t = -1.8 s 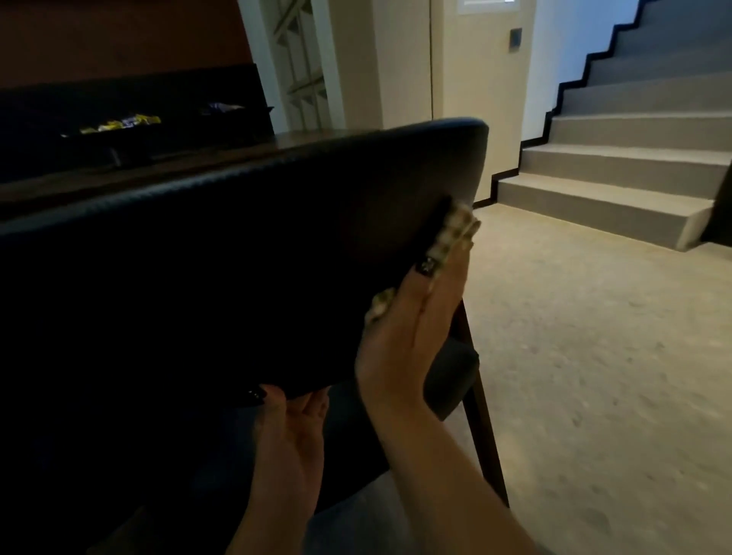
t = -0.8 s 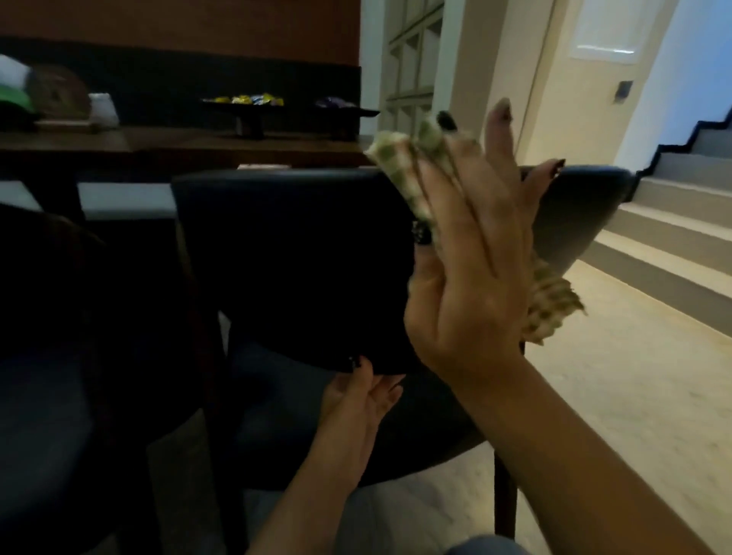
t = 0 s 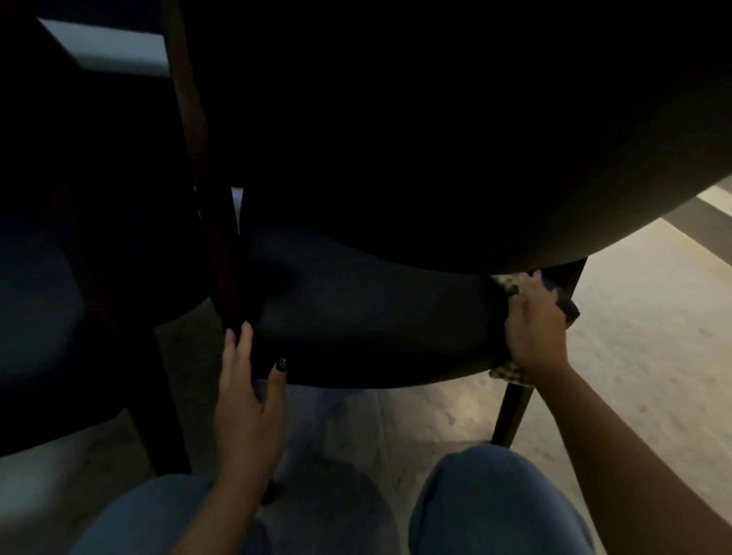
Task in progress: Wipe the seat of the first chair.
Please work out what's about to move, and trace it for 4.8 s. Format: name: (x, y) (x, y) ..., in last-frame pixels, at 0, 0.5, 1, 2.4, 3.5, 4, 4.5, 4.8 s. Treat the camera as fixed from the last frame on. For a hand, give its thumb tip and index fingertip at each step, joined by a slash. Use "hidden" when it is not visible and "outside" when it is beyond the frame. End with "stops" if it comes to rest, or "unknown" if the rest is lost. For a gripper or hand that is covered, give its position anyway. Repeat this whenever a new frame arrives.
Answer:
green checkered cloth: (512, 326) (299, 346) (310, 364) (530, 360) (298, 338) (374, 326) (435, 333) (539, 308)
left hand: (279, 358)/(245, 319) (196, 373)/(219, 348) (209, 391)/(238, 381) (288, 357)/(307, 357) (237, 372)/(293, 349) (264, 360)/(306, 357) (322, 351)/(332, 349) (325, 352)/(330, 350)
right hand: (513, 292)/(510, 279) (271, 340)/(271, 310) (251, 401)/(241, 380) (564, 346)/(538, 330) (238, 345)/(231, 310) (390, 350)/(372, 312) (434, 356)/(408, 318) (549, 316)/(537, 285)

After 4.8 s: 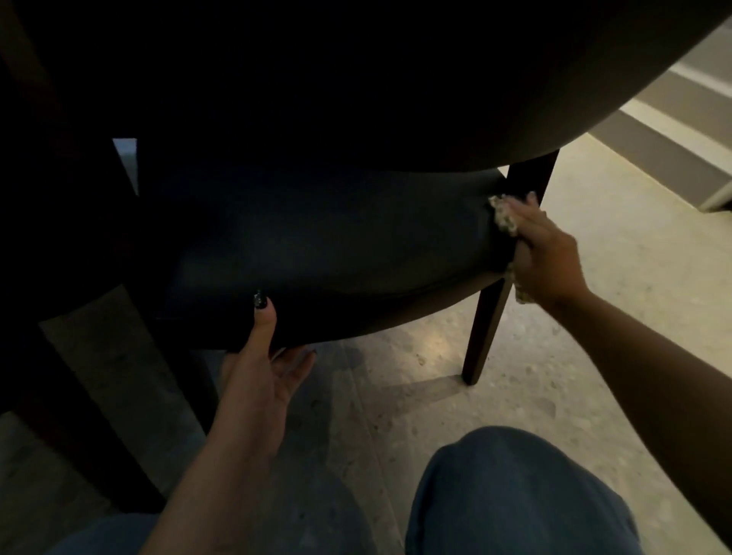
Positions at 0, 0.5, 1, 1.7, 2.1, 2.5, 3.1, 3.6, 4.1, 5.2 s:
green checkered cloth: (508, 229) (409, 255) (182, 287) (167, 311) (328, 310) hidden hidden hidden hidden outside
left hand: (268, 305)/(278, 305) (265, 305)/(265, 305) (124, 332)/(179, 328) (82, 313)/(190, 328) (139, 309)/(196, 351) outside unknown
right hand: (519, 236)/(505, 203) (418, 289)/(406, 240) (167, 236)/(141, 220) (176, 258)/(152, 239) (338, 306)/(307, 251) unknown

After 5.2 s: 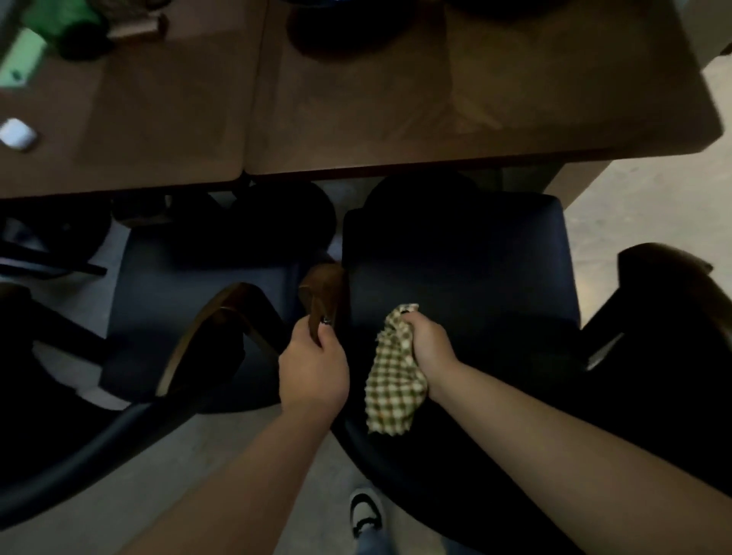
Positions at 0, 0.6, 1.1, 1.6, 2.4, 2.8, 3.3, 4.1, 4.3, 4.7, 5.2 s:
green checkered cloth: (395, 375) (383, 379) (377, 368) (373, 418) (465, 506) (434, 487) (401, 445) (516, 475) (565, 437) (596, 425) (575, 357)
left hand: (321, 318)/(325, 317) (323, 319)/(321, 312) (322, 319)/(319, 309) (323, 316)/(322, 314) (325, 320)/(324, 321) (325, 320)/(319, 317) (348, 342)/(313, 303) (430, 448)/(413, 431) (430, 450)/(414, 433) stops
right hand: (397, 320)/(383, 333) (358, 333)/(354, 352) (363, 331)/(351, 347) (351, 341)/(341, 365) (437, 425)/(442, 446) (434, 448)/(430, 469) (408, 476)/(407, 431) (545, 505)/(548, 512) (577, 434)/(585, 438) (614, 427)/(619, 433) (577, 356)/(592, 354)

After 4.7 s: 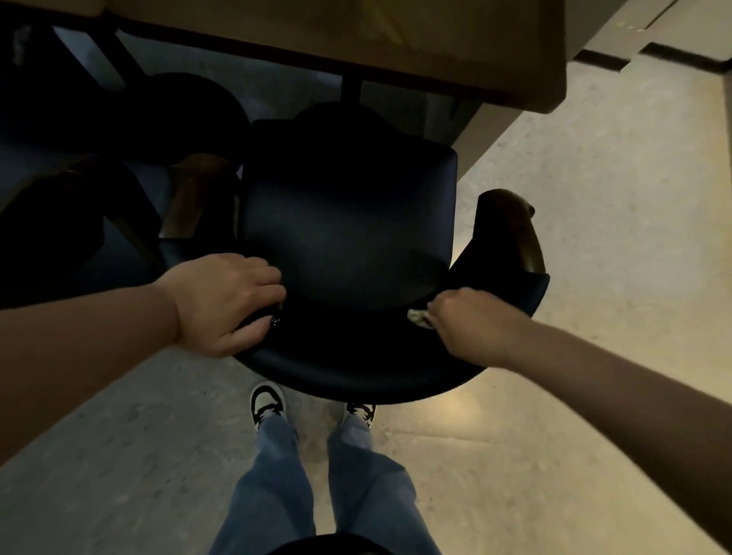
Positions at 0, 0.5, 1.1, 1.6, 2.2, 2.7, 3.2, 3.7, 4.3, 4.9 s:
green checkered cloth: (421, 318) (429, 280) (416, 291) (397, 292) (357, 307) (402, 315) (369, 317) (335, 303) (240, 253) (202, 263)
left hand: (274, 321)/(270, 313) (271, 324)/(269, 313) (272, 324)/(270, 313) (273, 323)/(270, 314) (273, 322)/(272, 311) (273, 318)/(271, 304) (197, 193)/(186, 202) (187, 192)/(200, 208) (187, 192)/(203, 210) (189, 193)/(201, 215)
right hand: (432, 318)/(436, 325) (430, 278)/(442, 279) (421, 288)/(433, 296) (397, 288)/(412, 293) (364, 304)/(372, 315) (294, 306)/(305, 332) (322, 300)/(331, 311) (267, 301)/(251, 294) (249, 252)/(253, 275) (207, 273)/(180, 295)

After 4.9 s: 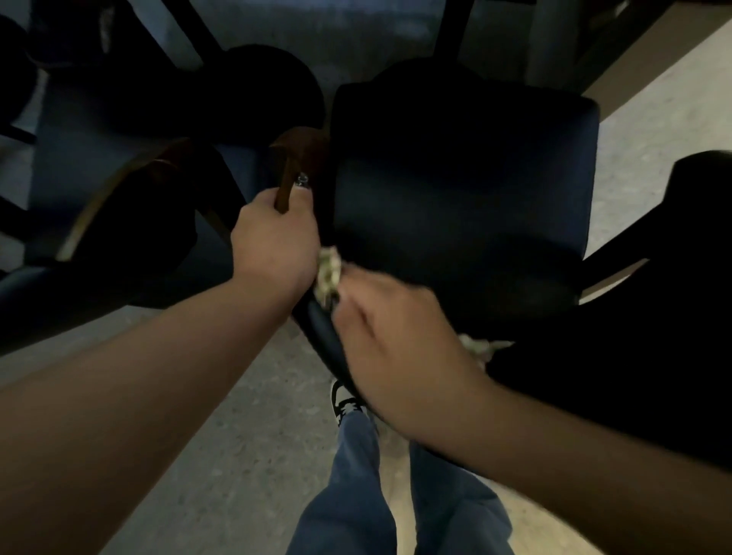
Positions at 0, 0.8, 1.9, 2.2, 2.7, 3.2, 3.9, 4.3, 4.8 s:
green checkered cloth: (332, 280) (365, 257) (279, 131) (511, 241) outside outside outside outside outside
black padded chair with wooden armrests: (480, 269) (480, 269) (480, 269) (480, 269) (480, 269) (444, 261) (438, 343) (426, 368) (429, 354)
left hand: (297, 179)/(309, 207) (283, 171)/(308, 197) (270, 157)/(305, 193) (302, 186)/(291, 184) (566, 282)/(528, 235) (670, 282)/(609, 313) outside/(647, 437) (716, 507)/(631, 496) (647, 392)/(638, 379)
right hand: (336, 294)/(308, 328) (363, 243)/(362, 266) (301, 130)/(290, 151) (521, 179)/(496, 202) outside outside/(730, 254) outside outside outside

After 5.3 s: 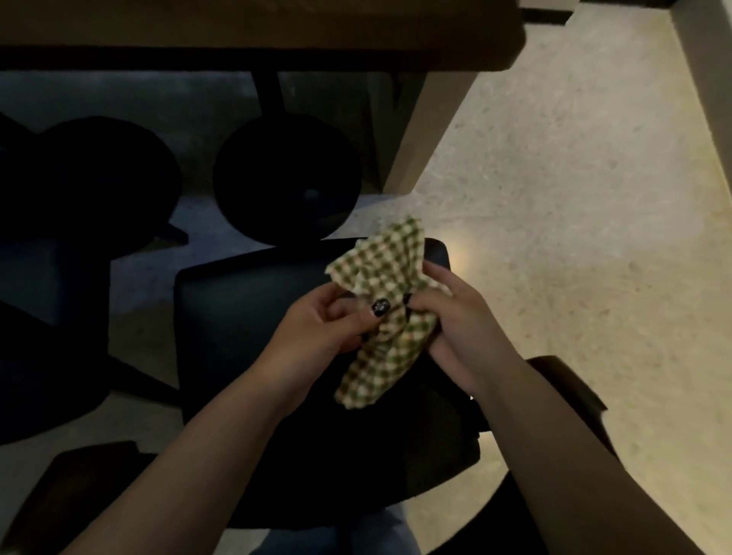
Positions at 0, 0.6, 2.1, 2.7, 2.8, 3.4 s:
green checkered cloth: (383, 303) (399, 284) (326, 332) (436, 253) (490, 255) (473, 354)
left hand: (380, 310)/(378, 288) (368, 278)/(374, 258) (314, 334)/(309, 336) (382, 310)/(358, 290) (408, 312)/(387, 278) (421, 373)/(427, 295)
right hand: (406, 300)/(398, 267) (435, 273)/(429, 264) (353, 327)/(354, 330) (442, 251)/(434, 243) (497, 251)/(500, 239) (464, 331)/(462, 349)

